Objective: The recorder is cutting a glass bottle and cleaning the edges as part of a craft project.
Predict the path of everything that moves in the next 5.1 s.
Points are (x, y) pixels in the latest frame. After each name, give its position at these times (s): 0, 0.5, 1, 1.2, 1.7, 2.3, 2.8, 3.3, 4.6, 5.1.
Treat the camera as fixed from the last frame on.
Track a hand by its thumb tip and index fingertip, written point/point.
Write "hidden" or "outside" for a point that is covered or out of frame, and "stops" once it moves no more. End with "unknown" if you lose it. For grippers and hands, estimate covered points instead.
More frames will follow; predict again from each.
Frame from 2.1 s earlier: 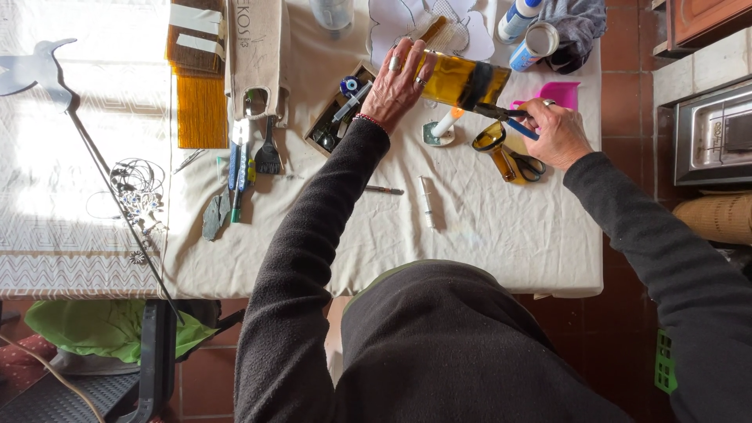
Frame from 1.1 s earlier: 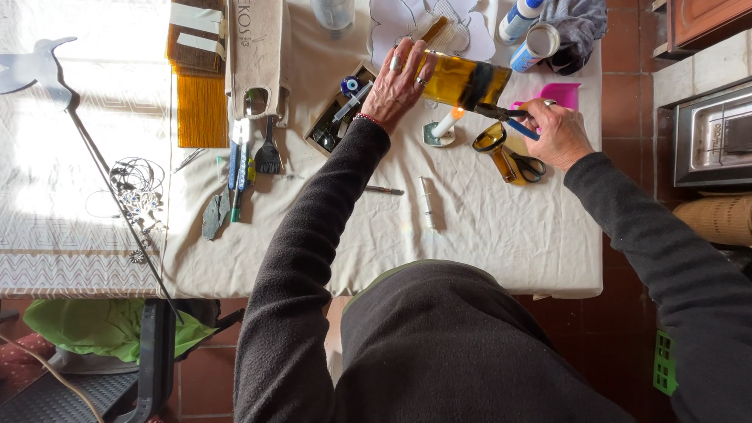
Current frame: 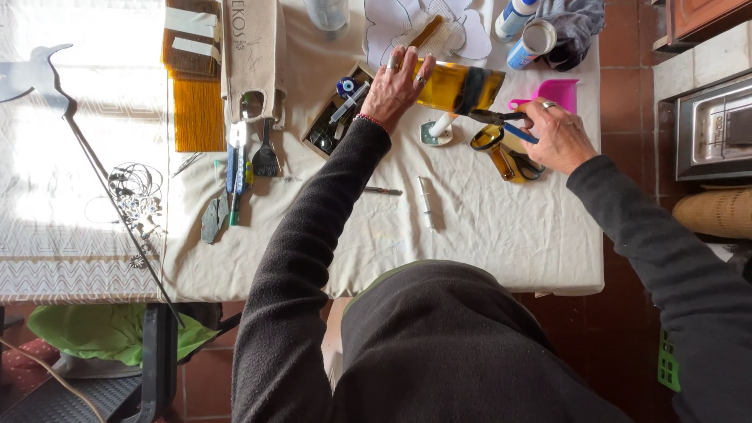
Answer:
left hand: (397, 83)/(430, 51) (399, 77)/(431, 51) (407, 71)/(432, 44) (405, 74)/(428, 45) (399, 75)/(425, 45) (403, 76)/(423, 46) stops

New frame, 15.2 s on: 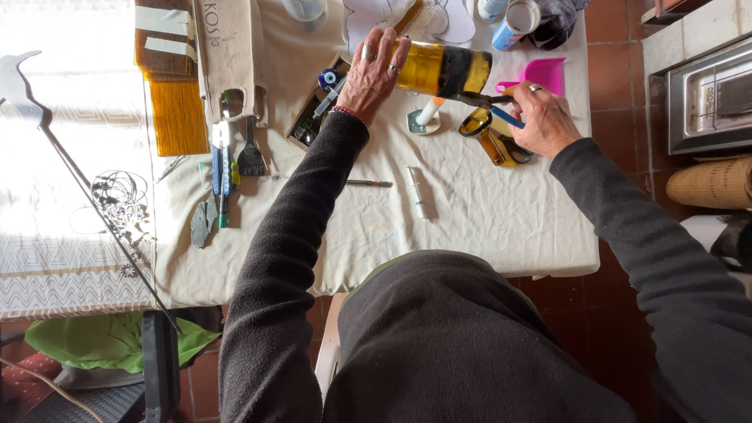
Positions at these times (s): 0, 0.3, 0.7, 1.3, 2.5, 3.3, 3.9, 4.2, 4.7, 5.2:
blue-handled pliers: (492, 105) (498, 103) (506, 97) (498, 102) stops

